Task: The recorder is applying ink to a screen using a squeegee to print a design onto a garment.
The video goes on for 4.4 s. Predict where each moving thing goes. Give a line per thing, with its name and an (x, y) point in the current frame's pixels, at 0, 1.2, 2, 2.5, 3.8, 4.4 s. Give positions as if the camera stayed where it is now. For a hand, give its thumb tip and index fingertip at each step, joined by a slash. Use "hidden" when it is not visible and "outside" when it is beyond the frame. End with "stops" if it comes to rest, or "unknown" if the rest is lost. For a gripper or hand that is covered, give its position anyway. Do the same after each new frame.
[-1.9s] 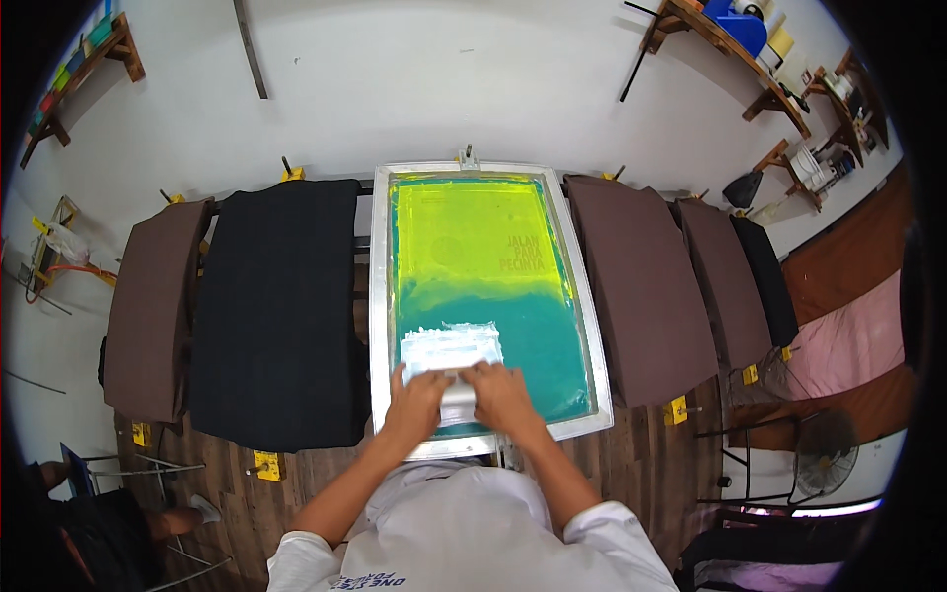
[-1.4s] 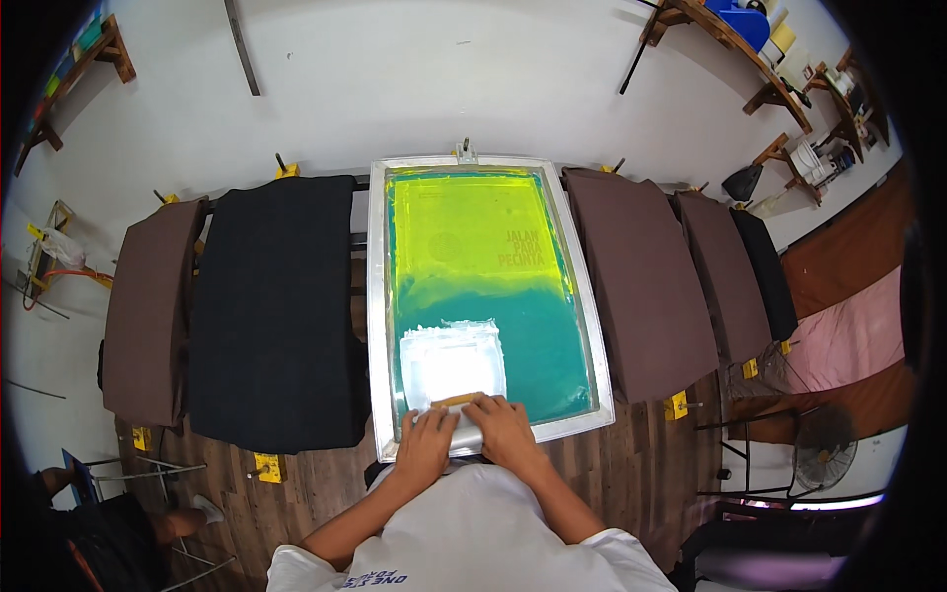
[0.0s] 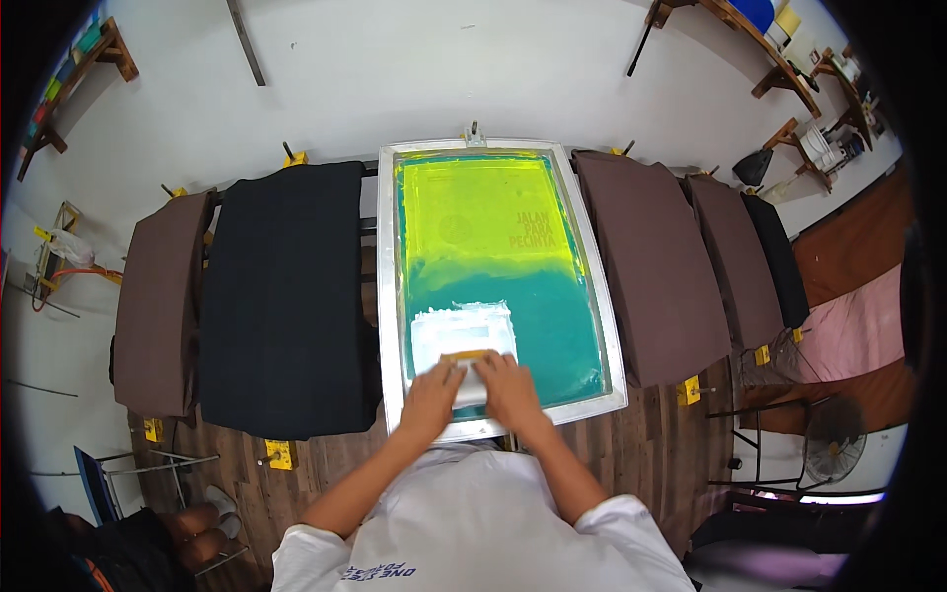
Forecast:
metal squeegee with yellow blade: (469, 376) (464, 355) (465, 359) (466, 370) (467, 388) (469, 402)
left hand: (441, 397)/(462, 370) (437, 366)/(456, 341) (441, 373)/(458, 349) (438, 392)/(458, 361) (443, 419)/(463, 381) (445, 430)/(467, 394)
right hand: (494, 394)/(479, 367) (489, 358)/(473, 342) (487, 368)/(473, 350) (486, 386)/(470, 359) (488, 407)/(472, 379) (492, 417)/(476, 393)

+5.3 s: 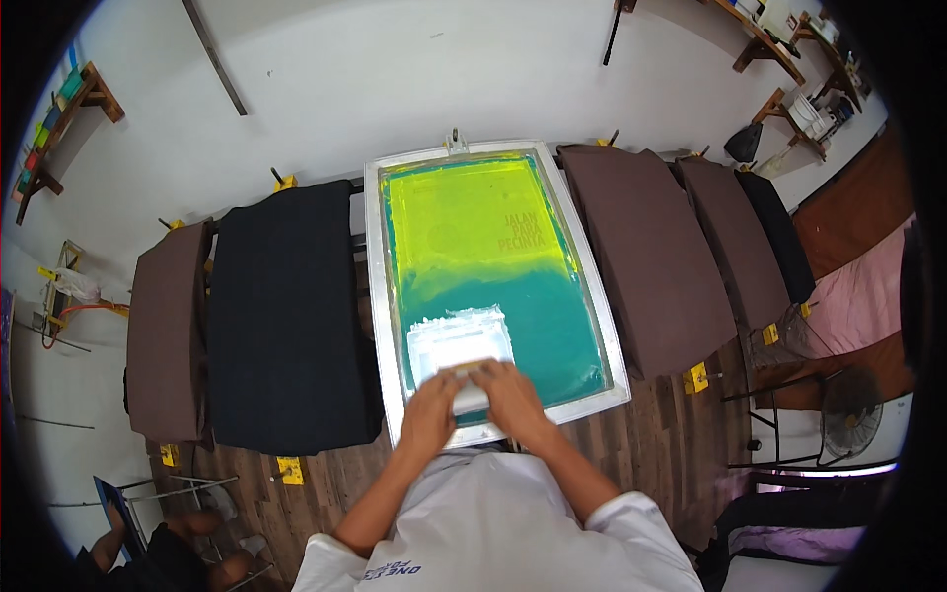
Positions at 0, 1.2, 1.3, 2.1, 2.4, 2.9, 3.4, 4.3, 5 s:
metal squeegee with yellow blade: (469, 386) (475, 423) (472, 411) (462, 375) (462, 380) (465, 389) (467, 400) (471, 425) (449, 340)
left hand: (444, 411)/(464, 381) (451, 443)/(466, 411) (446, 426)/(462, 398) (439, 407)/(457, 369) (441, 413)/(459, 373) (442, 423)/(460, 384) (444, 429)/(464, 393) (449, 449)/(467, 415) (429, 350)/(447, 330)
right hand: (490, 392)/(475, 378) (496, 433)/(480, 414) (495, 415)/(478, 397) (481, 390)/(464, 369) (482, 393)/(466, 370) (484, 403)/(467, 380) (487, 419)/(473, 391) (489, 429)/(476, 412) (470, 343)/(462, 332)

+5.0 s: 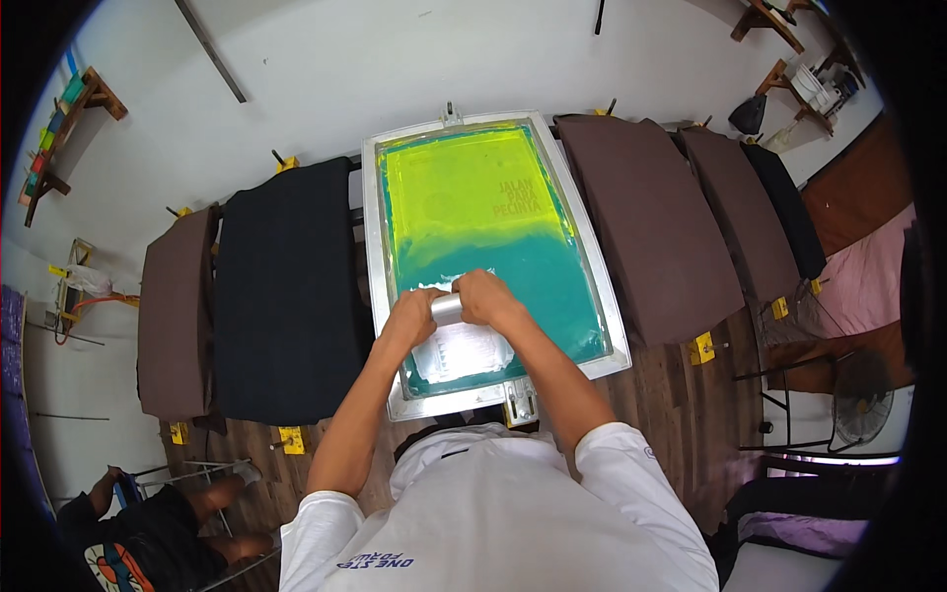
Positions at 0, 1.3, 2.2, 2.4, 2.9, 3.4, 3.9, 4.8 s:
metal squeegee with yellow blade: (447, 308) (475, 391) (479, 359) (472, 316) (471, 312) (477, 359) (464, 331) (448, 329)
left hand: (427, 317)/(444, 297) (453, 404)/(464, 382) (455, 370)/(466, 353) (448, 323)/(460, 312) (447, 324)/(460, 310) (452, 370)/(465, 353) (438, 346)/(455, 321) (426, 337)/(443, 315)
right hand: (468, 310)/(460, 300) (500, 394)/(481, 372) (501, 366)/(482, 346) (493, 320)/(476, 306) (491, 317)/(475, 302) (497, 370)/(481, 349) (486, 338)/(471, 319) (472, 334)/(458, 314)

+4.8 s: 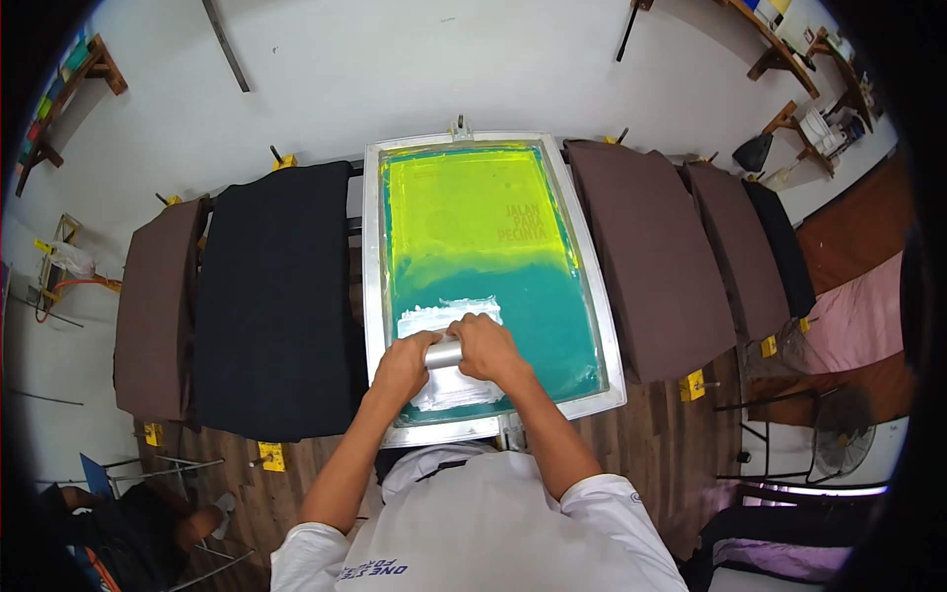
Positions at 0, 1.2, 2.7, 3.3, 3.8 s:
metal squeegee with yellow blade: (442, 352) (462, 408) stops
left hand: (419, 360)/(439, 338) (435, 431)/(447, 398) stops
right hand: (467, 359)/(453, 337) (523, 442)/(538, 433) (508, 445)/(521, 449) stops

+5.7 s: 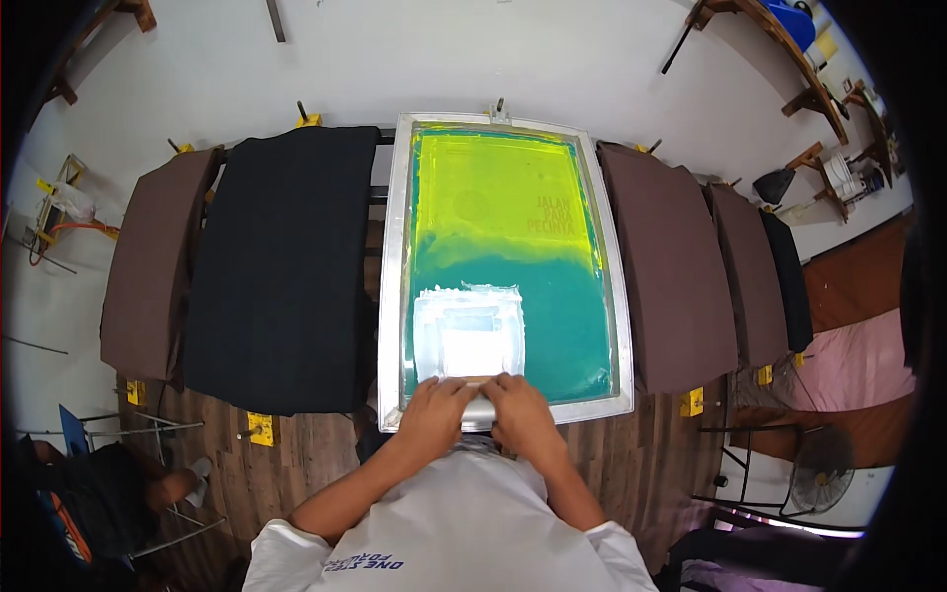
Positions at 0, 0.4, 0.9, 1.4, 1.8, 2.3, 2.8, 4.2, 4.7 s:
metal squeegee with yellow blade: (478, 403) (470, 361) (472, 348) (475, 396) (482, 346) (472, 367) (474, 405) (476, 370) (464, 405)
left hand: (449, 419)/(474, 387) (444, 372)/(468, 348) (444, 360)/(466, 333) (445, 409)/(469, 382) (460, 347)/(478, 333) (442, 376)/(468, 352) (444, 417)/(469, 388) (449, 378)/(471, 354) (434, 424)/(461, 391)
right hand: (501, 420)/(486, 392) (492, 376)/(482, 351) (495, 359)/(482, 339) (498, 409)/(483, 386) (505, 353)/(494, 333) (495, 377)/(480, 353) (496, 418)/(480, 388) (495, 374)/(479, 356) (487, 419)/(472, 395)

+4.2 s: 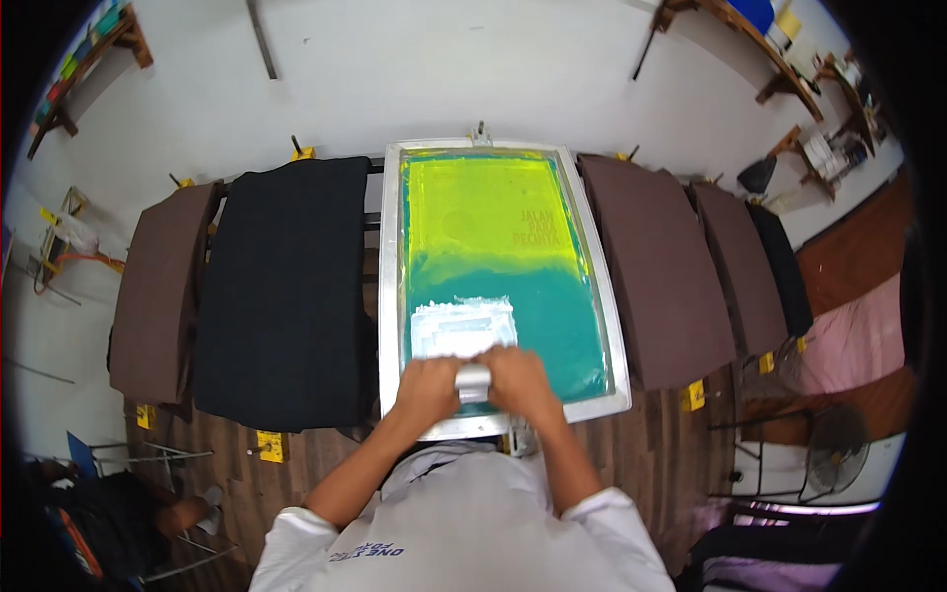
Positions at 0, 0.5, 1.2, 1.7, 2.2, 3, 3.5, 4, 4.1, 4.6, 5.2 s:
metal squeegee with yellow blade: (472, 379) (464, 413) (459, 412) (463, 397) (465, 385) (466, 376) (464, 384) (469, 401) (466, 391) (467, 410) (467, 404)
left hand: (447, 388)/(466, 364) (435, 433)/(459, 400) (435, 431)/(455, 399) (435, 426)/(457, 390) (438, 411)/(456, 378) (442, 405)/(459, 369) (438, 417)/(457, 380) (443, 426)/(463, 391) (442, 421)/(461, 387) (440, 437)/(461, 403) (439, 432)/(458, 398)
right hand: (491, 381)/(475, 366) (487, 426)/(470, 403) (482, 426)/(467, 402) (484, 419)/(468, 391) (484, 402)/(468, 377) (488, 398)/(471, 368) (484, 406)/(469, 382) (492, 420)/(473, 391) (488, 415)/(472, 386) (490, 429)/(472, 398) (488, 423)/(469, 395)

